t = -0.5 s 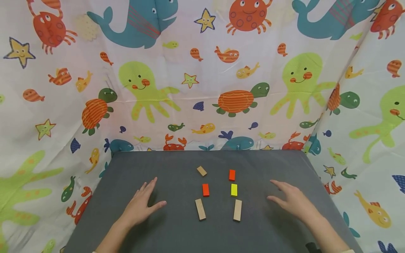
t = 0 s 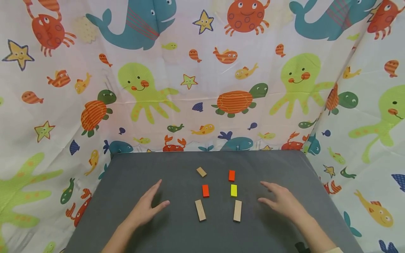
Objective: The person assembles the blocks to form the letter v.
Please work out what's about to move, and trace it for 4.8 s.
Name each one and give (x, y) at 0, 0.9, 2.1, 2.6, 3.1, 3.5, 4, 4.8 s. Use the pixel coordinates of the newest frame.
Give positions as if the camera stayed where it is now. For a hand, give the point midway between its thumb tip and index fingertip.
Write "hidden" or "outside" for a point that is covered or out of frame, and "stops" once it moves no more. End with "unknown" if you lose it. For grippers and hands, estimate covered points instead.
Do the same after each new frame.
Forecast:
long plain wooden block: (200, 210) (200, 210) (200, 210) (200, 210) (201, 209) (202, 208) (210, 211) (212, 211)
left hand: (168, 189) (179, 194) (197, 203) (201, 206) (203, 209) (206, 207) (213, 210) (216, 210)
right hand: (261, 191) (249, 194) (238, 204) (237, 207) (237, 209) (238, 211) (238, 211) (233, 207)

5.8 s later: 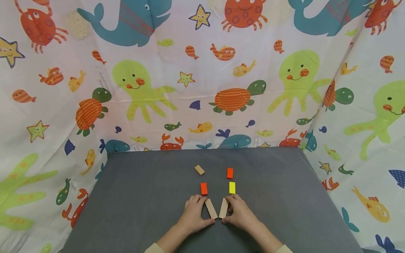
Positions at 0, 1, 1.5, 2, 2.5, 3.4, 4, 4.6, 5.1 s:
right hand: (224, 209) (229, 194) (234, 188) (234, 187) (233, 188) (232, 188) (229, 191) stops

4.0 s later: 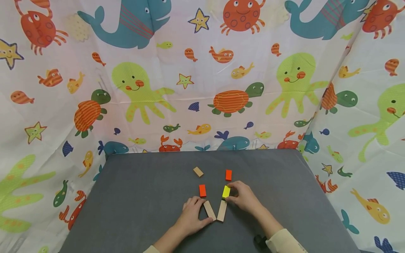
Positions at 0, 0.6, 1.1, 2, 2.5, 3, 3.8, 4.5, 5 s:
right hand: (227, 192) (227, 194) (228, 193) (228, 193) (228, 193) (230, 188) (232, 175) stops

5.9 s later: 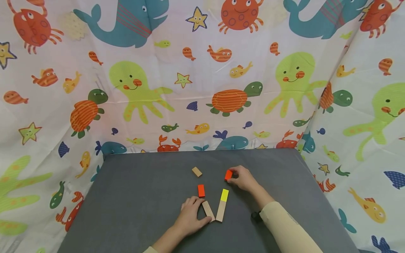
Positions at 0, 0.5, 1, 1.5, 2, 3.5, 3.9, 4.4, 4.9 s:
small red block: (228, 175) (228, 177) (227, 181) (227, 181) stops
left hand: (211, 208) (210, 206) (210, 206) (210, 207) (210, 207) (210, 207) (210, 207) (210, 206) (205, 198)
right hand: (230, 175) (229, 177) (228, 180) (228, 182) (228, 182) (228, 182) (228, 181) (228, 183) (227, 186)

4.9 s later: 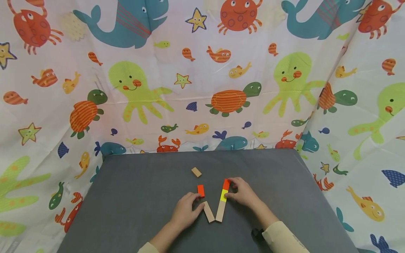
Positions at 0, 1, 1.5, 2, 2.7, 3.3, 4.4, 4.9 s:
left hand: (205, 199) (202, 188) (202, 188) (203, 190) (200, 190) (202, 192) stops

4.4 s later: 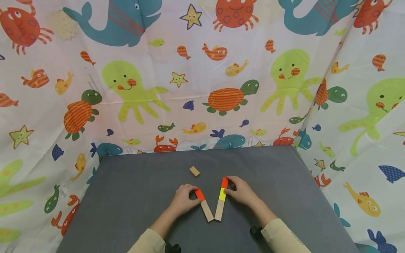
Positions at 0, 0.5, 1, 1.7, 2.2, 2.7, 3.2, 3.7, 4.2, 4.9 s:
short plain wooden block: (194, 171) (194, 171) (194, 171) (194, 171) (194, 171) (194, 174) (192, 176) (193, 181) (194, 184) (195, 185)
left hand: (202, 193) (201, 192) (200, 185) (195, 173) (197, 170) (197, 172) (195, 175) (195, 180) (197, 182) (197, 183)

